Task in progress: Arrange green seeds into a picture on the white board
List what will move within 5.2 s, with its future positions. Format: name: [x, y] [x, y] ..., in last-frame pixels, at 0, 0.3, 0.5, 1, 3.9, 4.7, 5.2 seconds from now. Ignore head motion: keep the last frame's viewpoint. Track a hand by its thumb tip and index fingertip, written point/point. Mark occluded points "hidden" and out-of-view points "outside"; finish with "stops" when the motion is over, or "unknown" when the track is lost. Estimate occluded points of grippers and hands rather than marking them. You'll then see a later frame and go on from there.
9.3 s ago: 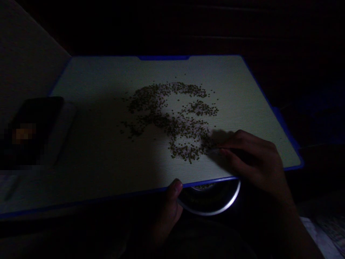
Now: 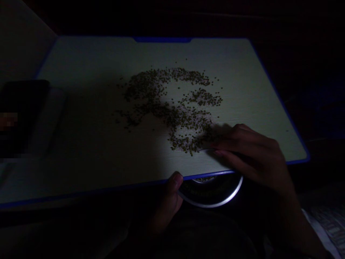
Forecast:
thin metal utensil: [208, 150] [206, 155] [205, 157] [206, 166] [198, 164] [194, 168] [160, 156]
right hand: [216, 156]/[212, 152] [217, 160]/[212, 158] [217, 162]/[212, 161] [217, 170]/[212, 168] [221, 170]/[207, 166] [217, 170]/[206, 161] [181, 166]/[169, 157]

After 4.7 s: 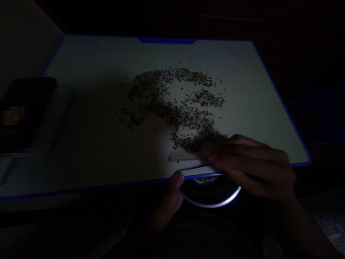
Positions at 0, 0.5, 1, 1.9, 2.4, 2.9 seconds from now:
thin metal utensil: [196, 167] [163, 154] [197, 138] [248, 138] [232, 135] [230, 136]
right hand: [219, 169]/[208, 161] [184, 165]/[172, 155] [213, 145]/[196, 139] [257, 149]/[264, 137] [241, 144]/[243, 134] [238, 145]/[237, 138]

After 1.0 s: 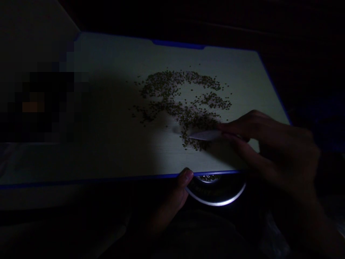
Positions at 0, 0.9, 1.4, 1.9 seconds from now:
thin metal utensil: [210, 135] [252, 140] [237, 136] [235, 137]
right hand: [224, 142]/[210, 136] [260, 150]/[267, 139] [246, 145]/[248, 136] [242, 146]/[243, 139]

